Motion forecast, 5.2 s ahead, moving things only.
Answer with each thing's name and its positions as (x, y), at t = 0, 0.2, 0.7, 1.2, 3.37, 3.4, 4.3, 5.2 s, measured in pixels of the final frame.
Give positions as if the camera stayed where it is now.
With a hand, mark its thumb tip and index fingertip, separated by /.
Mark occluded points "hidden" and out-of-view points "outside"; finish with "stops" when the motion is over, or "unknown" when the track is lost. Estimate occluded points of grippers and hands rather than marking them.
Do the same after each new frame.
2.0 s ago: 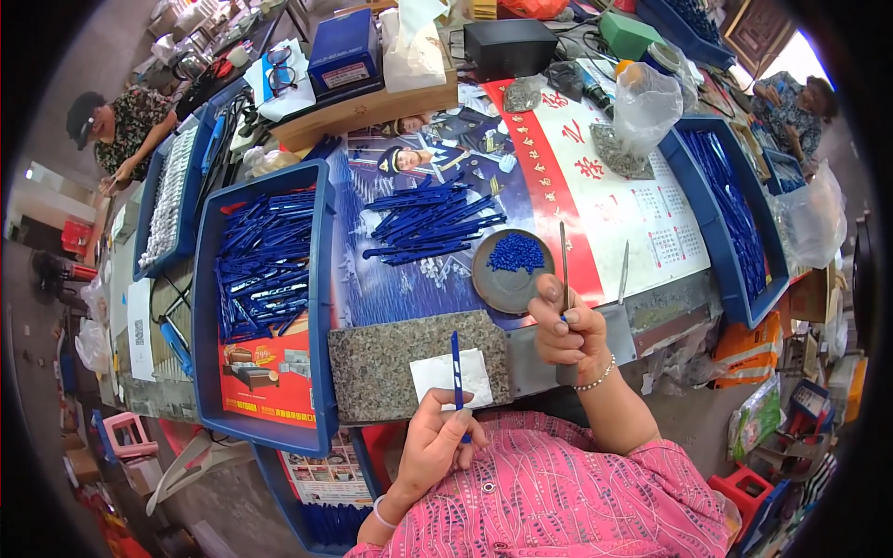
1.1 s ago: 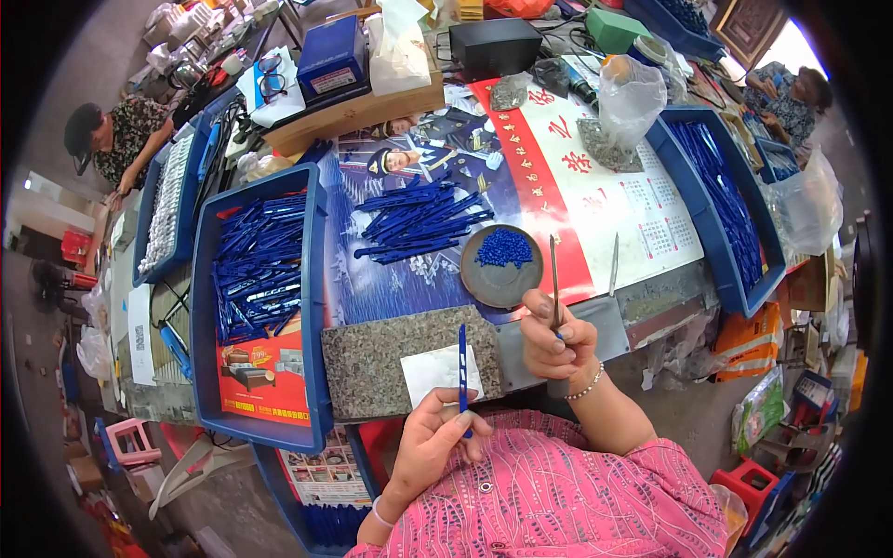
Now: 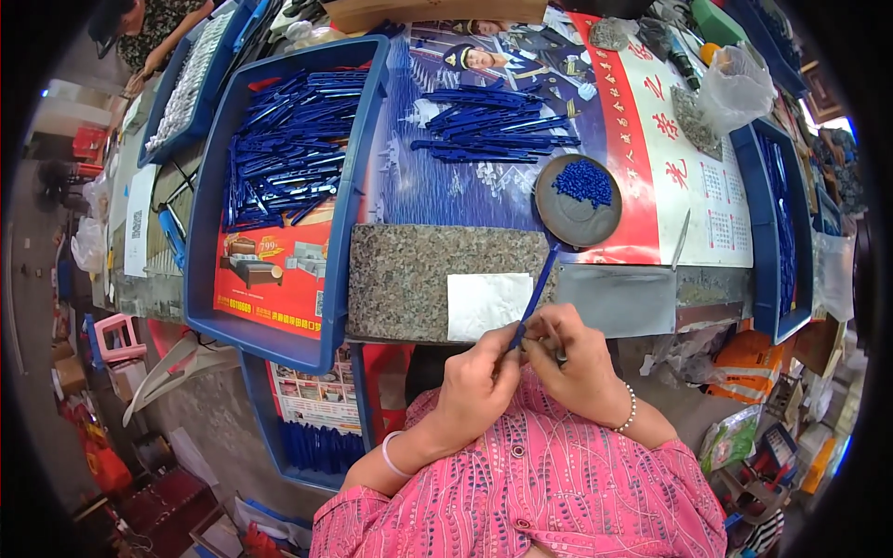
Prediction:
blue plastic eyeglass temple arm: (536, 299) (541, 299) (553, 307) (557, 320) (505, 299) (505, 298) (508, 313) (499, 328)
metal hand file with dark handle: (557, 343) (559, 339) (560, 359) (597, 306) (539, 366) (536, 365) (587, 320) (528, 311)
left hand: (515, 355)/(516, 326) (517, 357)/(516, 328) (521, 365)/(519, 332) (530, 374)/(532, 347) (503, 353)/(515, 365) (503, 354)/(515, 366) (501, 370)/(510, 382) (481, 354)/(497, 363)
right hand: (529, 346)/(535, 322) (533, 346)/(543, 319) (538, 356)/(545, 350) (554, 327)/(549, 314) (509, 359)/(502, 344) (508, 360)/(501, 343) (560, 321)/(549, 299) (496, 330)/(496, 331)

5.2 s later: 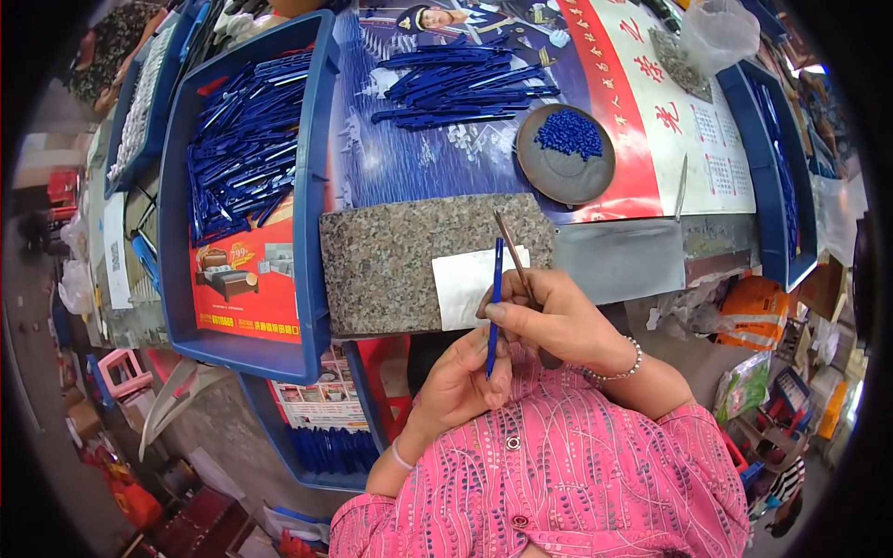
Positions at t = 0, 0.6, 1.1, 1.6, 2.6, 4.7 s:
blue plastic eyeglass temple arm: (495, 307) (541, 306) (564, 309) (564, 308) (516, 289) (541, 312)
metal hand file with dark handle: (526, 285) (566, 296) (588, 311) (592, 300) (594, 279) (575, 268)
left hand: (479, 338)/(498, 346) (507, 353)/(515, 348) (519, 347)/(519, 344) (508, 358)/(501, 330) (496, 350)/(509, 338) (512, 375)/(523, 373)
right hand: (492, 311)/(493, 311) (522, 327)/(519, 322) (539, 328)/(539, 318) (544, 338)/(532, 310) (552, 293)/(535, 287) (555, 290)/(543, 274)

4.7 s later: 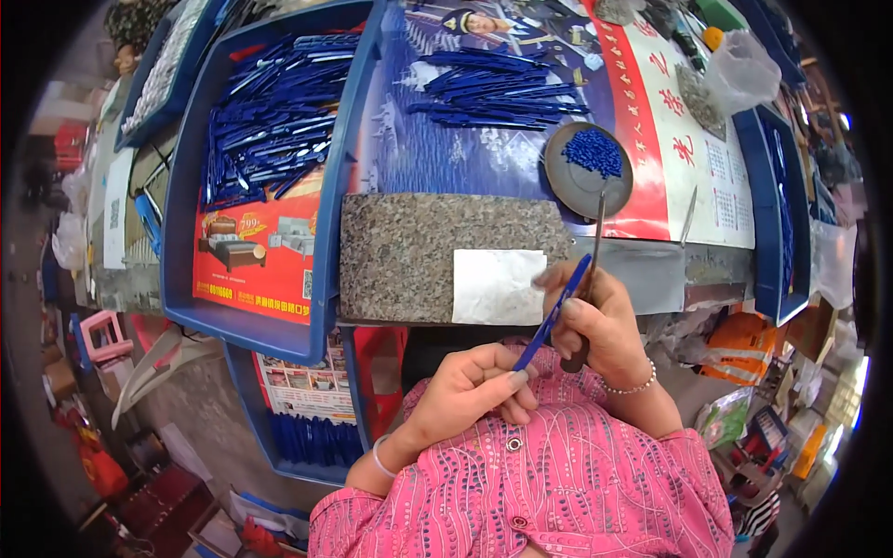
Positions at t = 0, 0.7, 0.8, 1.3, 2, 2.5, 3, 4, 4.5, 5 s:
blue plastic eyeglass temple arm: (553, 315) (543, 304) (544, 302) (563, 294) (566, 301) (585, 310) (560, 311) (408, 384) hidden hidden
metal hand file with dark handle: (590, 276) (581, 270) (580, 268) (599, 270) (604, 274) (642, 275) (613, 276) (495, 339) (432, 391) (452, 382)
left hand: (517, 375)/(528, 374) (521, 338)/(539, 345) (519, 336)/(539, 345) (529, 340)/(536, 342) (531, 354)/(546, 338) (525, 359)/(524, 348) (515, 366)/(518, 347) (383, 421)/(393, 414) (287, 451)/(287, 452) (278, 453)/(277, 450)
right hand: (570, 294)/(559, 279) (544, 293)/(543, 291) (543, 289)/(541, 289) (560, 291)/(555, 292) (572, 281)/(563, 289) (603, 290)/(592, 288) (564, 296)/(562, 288) (460, 371)/(448, 354) (434, 412)/(424, 398) (450, 403)/(441, 386)

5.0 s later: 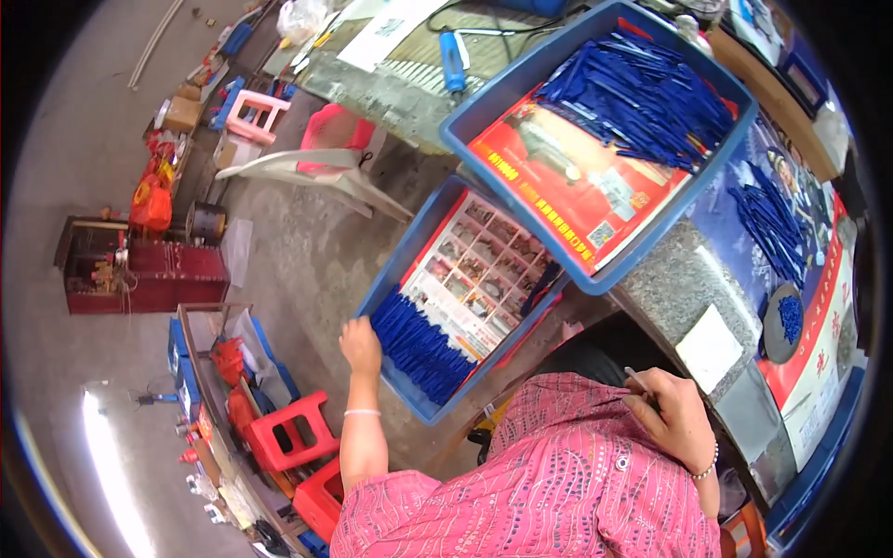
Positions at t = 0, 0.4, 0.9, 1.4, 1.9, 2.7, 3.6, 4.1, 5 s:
metal hand file with dark handle: (645, 388) (655, 397) (718, 428) (712, 418) (702, 419) (731, 412) (780, 408) (796, 349) (797, 337)
blue plastic eyeglass temple arm: hidden hidden hidden hidden (741, 222) (768, 254) (739, 394) (712, 342) (723, 345)
left hand: (365, 327)/(365, 324) (512, 249)/(531, 229) (747, 248)/(753, 239) (740, 248)/(745, 243) (741, 255)/(747, 251) (758, 263)/(770, 260) (714, 394)/(732, 381) (701, 368)/(711, 355) (714, 372)/(723, 350)
right hand: (629, 402)/(633, 386) (644, 406)/(648, 392) (703, 435)/(704, 423) (703, 424)/(706, 410) (694, 425)/(698, 413) (725, 418)/(727, 402) (767, 399)/(765, 396) (787, 353)/(788, 352) (786, 346)/(789, 346)

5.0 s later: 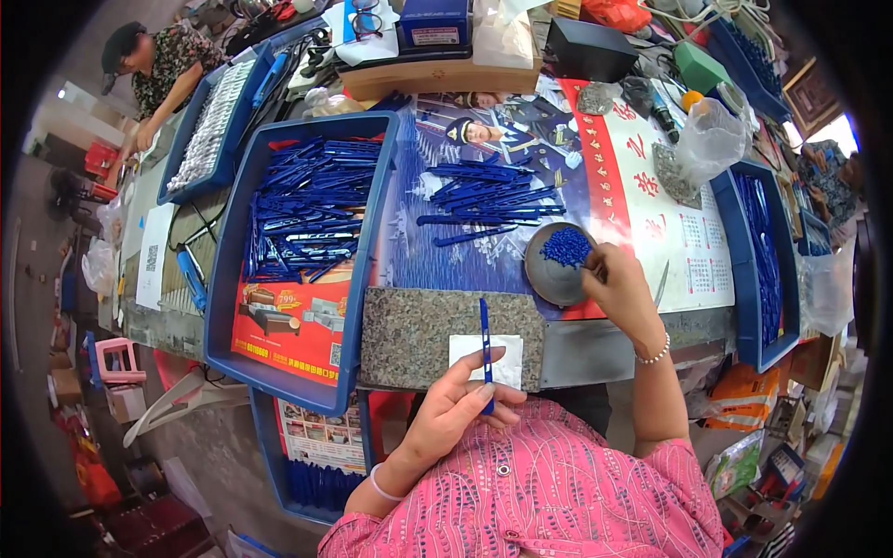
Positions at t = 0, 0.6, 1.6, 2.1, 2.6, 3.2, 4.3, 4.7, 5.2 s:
metal hand file with dark handle: (597, 251) (625, 304) (607, 326) (605, 335) (603, 334) (557, 374) (545, 376) (544, 386) (523, 375)
blue plastic eyeglass temple arm: (487, 356) (507, 359) (517, 357) (519, 361) (521, 356) (525, 341) (532, 356) (532, 358) (516, 361)
tiny blue plastic piece: hidden (603, 326) (595, 350) (594, 353) (589, 355) hidden hidden hidden hidden
left hand: (487, 388)/(497, 353) (500, 398)/(510, 366) (500, 395)/(510, 379) (500, 400)/(514, 380) (505, 399)/(517, 377) (508, 391)/(517, 375) (507, 406)/(505, 385) (504, 408)/(500, 386) (499, 409)/(496, 390)
right hand: (591, 271)/(594, 268) (613, 322)/(608, 315) (605, 349)/(596, 335) (604, 355)/(595, 344) (602, 353)/(592, 347) (526, 384)/(532, 373) (520, 399)/(526, 394) stops

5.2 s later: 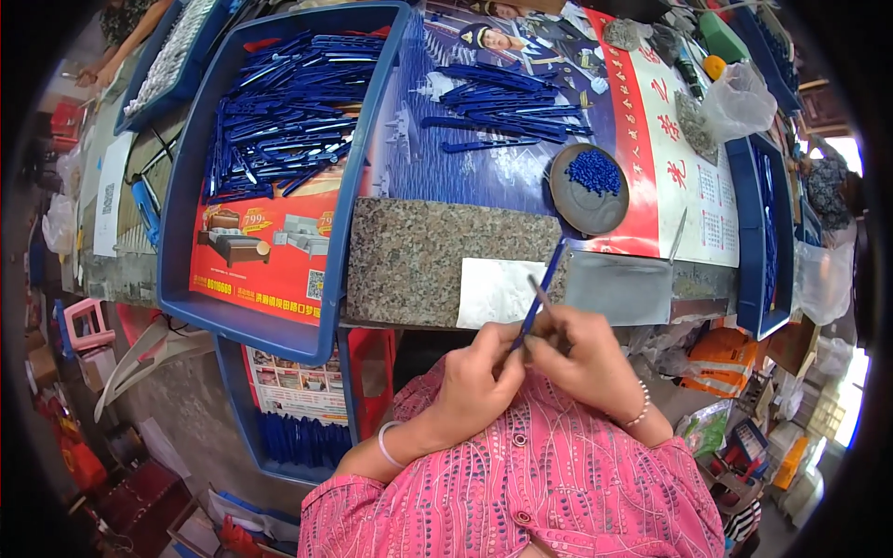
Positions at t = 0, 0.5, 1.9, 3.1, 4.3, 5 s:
metal hand file with dark handle: (551, 312) (592, 290) (657, 433) (558, 299) (607, 293) (578, 277)
blue plastic eyeglass temple arm: (540, 294) (552, 306) (511, 287) (527, 328) (565, 320) (528, 309)
left hand: (518, 352)/(516, 328) (533, 358)/(536, 350) (508, 339)/(521, 348) (495, 355)/(521, 370) (534, 363)/(520, 353) (489, 336)/(508, 348)
right hand: (541, 340)/(547, 335) (550, 308)/(544, 301) (589, 393)/(573, 375) (525, 316)/(523, 321) (579, 305)/(573, 297) (534, 301)/(534, 294)

